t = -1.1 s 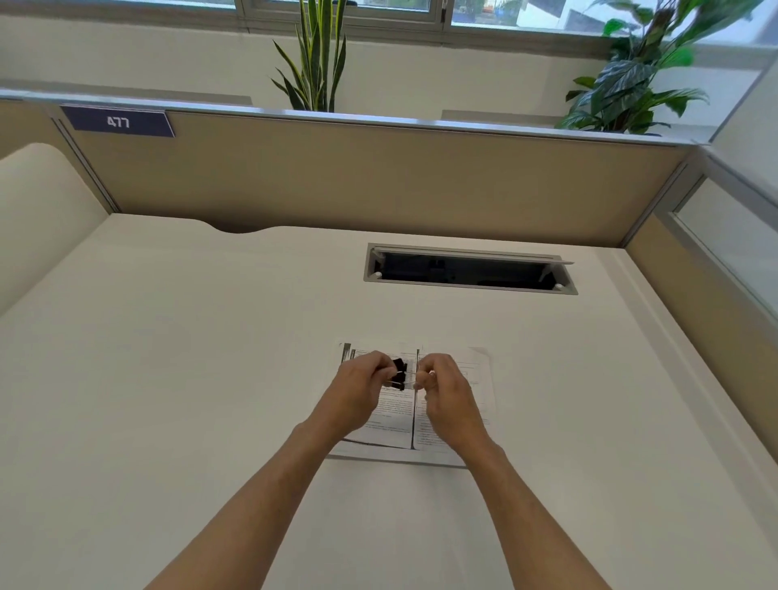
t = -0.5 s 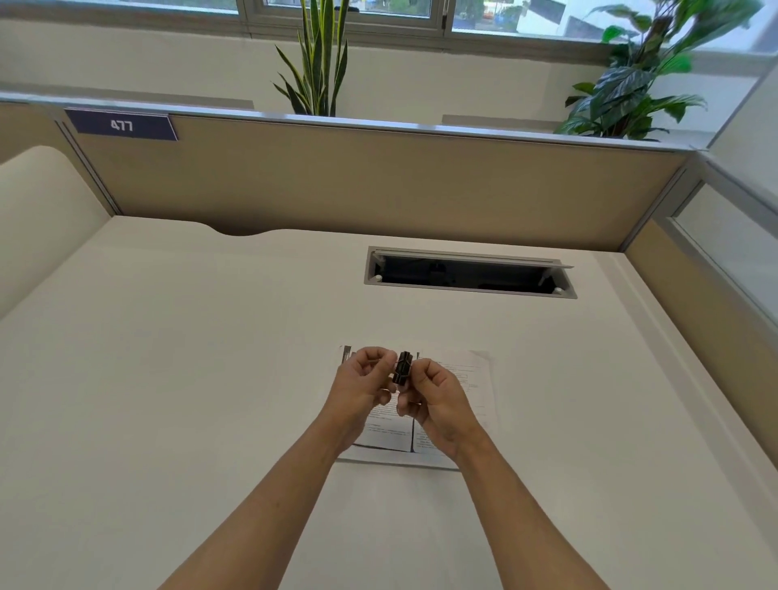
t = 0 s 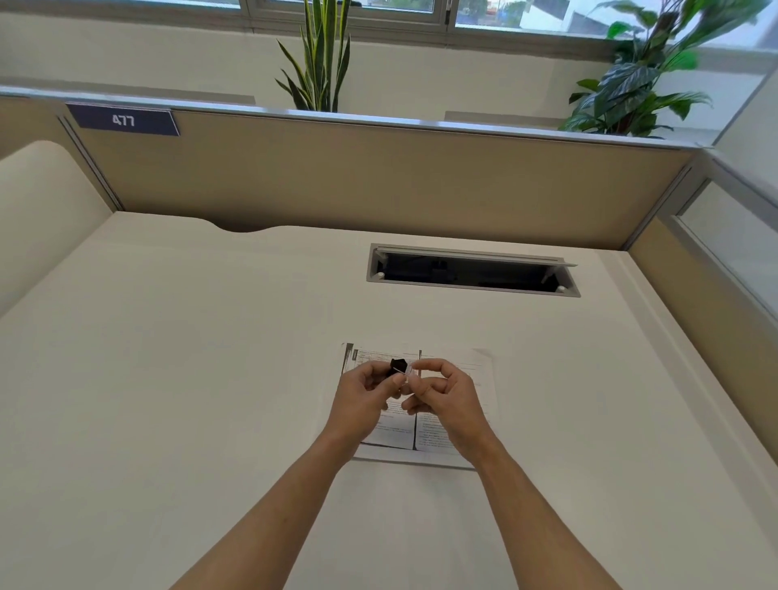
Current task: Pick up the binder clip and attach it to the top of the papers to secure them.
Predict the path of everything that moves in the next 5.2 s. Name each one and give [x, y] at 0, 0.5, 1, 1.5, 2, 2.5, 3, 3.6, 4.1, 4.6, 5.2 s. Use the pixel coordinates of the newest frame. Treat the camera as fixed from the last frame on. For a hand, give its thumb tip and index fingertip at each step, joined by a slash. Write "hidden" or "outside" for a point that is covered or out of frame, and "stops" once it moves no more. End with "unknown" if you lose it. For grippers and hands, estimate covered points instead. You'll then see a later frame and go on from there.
black binder clip: [399, 367] [420, 371] [454, 387] [452, 388] [452, 388] [431, 347] [461, 343] [470, 314] [456, 331] [458, 328] [425, 220]
stack of printed papers: [416, 416] [416, 416] [416, 416] [413, 401] [410, 395] [399, 403] [418, 383] [436, 326] [436, 335] [429, 335] [422, 335]
left hand: [401, 376]/[400, 375] [389, 379]/[375, 371] [364, 399]/[324, 372] [349, 387]/[332, 392] [352, 373]/[342, 370] [377, 325]/[372, 320] [363, 308]/[361, 301] [381, 281]/[371, 267] [378, 298]/[375, 287] [351, 265]/[366, 275] [358, 251]/[374, 260]
right hand: [410, 377]/[409, 369] [428, 382]/[431, 368] [459, 400]/[470, 386] [458, 401]/[471, 387] [457, 399]/[466, 391] [443, 349]/[433, 337] [470, 353]/[458, 336] [477, 324]/[477, 298] [469, 338]/[467, 316] [468, 337]/[467, 313] [435, 238]/[445, 199]

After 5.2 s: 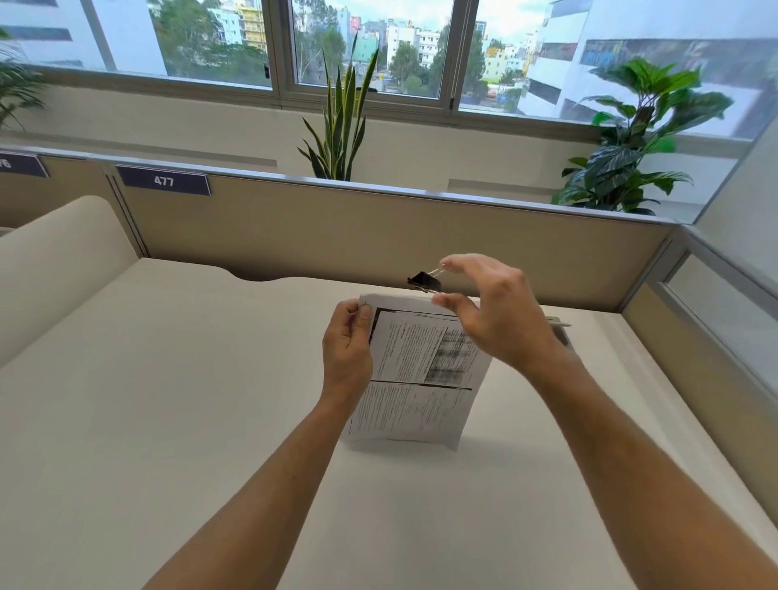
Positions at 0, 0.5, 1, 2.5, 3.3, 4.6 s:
black binder clip: [424, 281] [397, 279] [405, 281] [370, 294] [344, 258] [317, 268]
stack of printed papers: [417, 382] [420, 377] [429, 374] [416, 389] [376, 348] [332, 316]
left hand: [364, 305]/[378, 314] [374, 294]/[385, 305] [383, 291]/[390, 306] [353, 302]/[360, 311] [344, 342]/[325, 315] [302, 326]/[291, 309]
right hand: [433, 297]/[442, 264] [392, 267]/[413, 255] [396, 264]/[415, 252] [493, 333]/[514, 302] [420, 366]/[416, 358] [351, 328]/[363, 326]

